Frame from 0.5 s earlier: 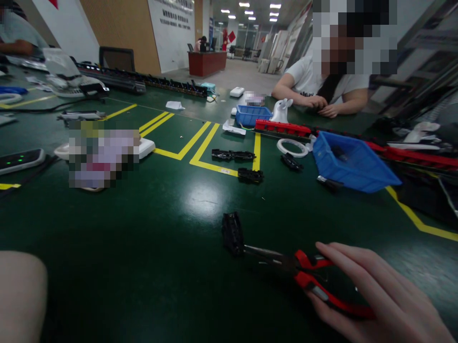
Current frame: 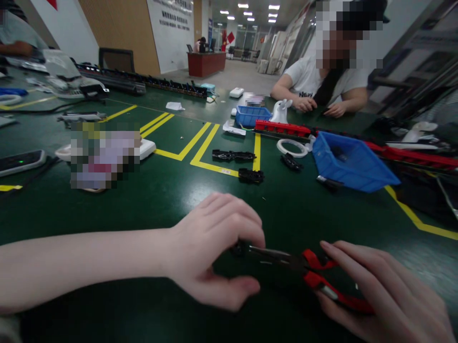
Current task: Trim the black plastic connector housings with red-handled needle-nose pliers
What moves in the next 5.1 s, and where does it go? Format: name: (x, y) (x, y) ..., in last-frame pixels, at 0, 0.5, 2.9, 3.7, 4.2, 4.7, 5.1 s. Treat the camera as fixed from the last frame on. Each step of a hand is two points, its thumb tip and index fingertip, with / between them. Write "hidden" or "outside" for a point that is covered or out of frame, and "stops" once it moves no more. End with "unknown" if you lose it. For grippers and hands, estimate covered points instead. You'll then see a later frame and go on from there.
red-handled needle-nose pliers: (304, 266) (300, 259) (295, 265) (310, 269) (306, 263) (301, 264) (298, 264)
black plastic connector housing: (238, 248) (236, 240) hidden (246, 237) (252, 241) stops
left hand: (252, 283)/(257, 233) (248, 271)/(255, 204) outside/(279, 274) (255, 259)/(267, 211) (259, 263)/(281, 220) (259, 264)/(278, 221) (260, 265)/(276, 220)
right hand: (321, 275)/(325, 241) (312, 267)/(311, 239) (304, 274)/(304, 243) (317, 285)/(319, 257) (316, 277)/(321, 253) (311, 279)/(314, 254) (308, 279)/(313, 258)

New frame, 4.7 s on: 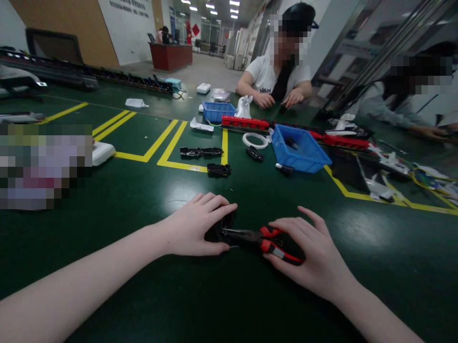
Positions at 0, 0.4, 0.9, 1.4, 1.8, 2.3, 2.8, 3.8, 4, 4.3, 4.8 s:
black plastic connector housing: (220, 228) (220, 230) (217, 230) (216, 239) (214, 236) (215, 231) (213, 239) (215, 239) (215, 237) stops
left hand: (228, 247)/(242, 206) (229, 248)/(240, 205) (227, 251)/(239, 205) (225, 273)/(221, 230) (227, 265)/(220, 231) (229, 257)/(231, 215) (226, 274)/(224, 231) (228, 271)/(228, 228) (228, 268)/(225, 229) (228, 267)/(225, 230) (227, 262)/(235, 221)
right hand: (270, 249)/(271, 229) (267, 250)/(270, 232) (268, 251)/(270, 232) (265, 251)/(259, 232) (264, 248)/(261, 229) (265, 247)/(264, 228) (269, 253)/(262, 235) (267, 256)/(262, 233) (267, 256)/(261, 232) stops

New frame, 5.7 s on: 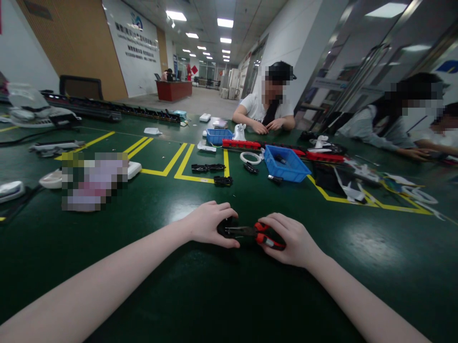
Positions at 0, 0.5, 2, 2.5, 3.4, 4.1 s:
left hand: (238, 247)/(236, 220) (237, 246)/(240, 217) (236, 242)/(242, 213) (238, 246)/(241, 217) (236, 244)/(240, 215) (235, 244)/(239, 220)

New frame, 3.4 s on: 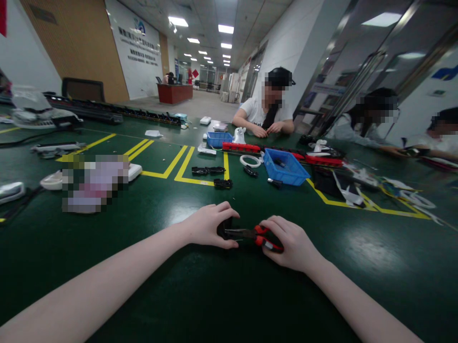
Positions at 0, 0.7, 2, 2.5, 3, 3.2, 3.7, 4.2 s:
left hand: (236, 247)/(239, 218) (235, 247)/(239, 223) (237, 245)/(235, 225) (237, 245)/(240, 225) (334, 293)/(328, 269) (396, 325)/(387, 307) (296, 258)/(291, 243) (237, 242)/(236, 214)

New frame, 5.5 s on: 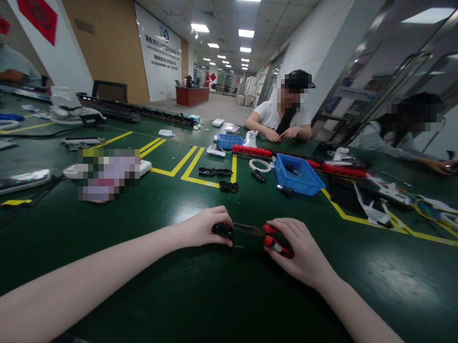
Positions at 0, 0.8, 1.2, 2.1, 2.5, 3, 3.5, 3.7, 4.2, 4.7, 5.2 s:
red-handled needle-nose pliers: (265, 234) (261, 223) (246, 218) (252, 214) (251, 217) stops
black plastic connector housing: (223, 230) (220, 227) (222, 223) (222, 223) (222, 223) (221, 225) stops
left hand: (232, 247)/(231, 231) (233, 237)/(235, 230) (234, 233)/(232, 226) (226, 233)/(225, 229) (223, 233)/(224, 227) (235, 238)/(220, 230) (230, 234)/(222, 222) (231, 233)/(227, 217) (230, 230)/(228, 216) (230, 230)/(232, 211) (232, 234)/(223, 222)
right hand: (270, 245)/(266, 224) (266, 225)/(259, 216) (246, 215)/(246, 212) (254, 214)/(251, 210) (254, 217)/(248, 212) (250, 219)/(248, 212) (251, 218)/(250, 216) stops

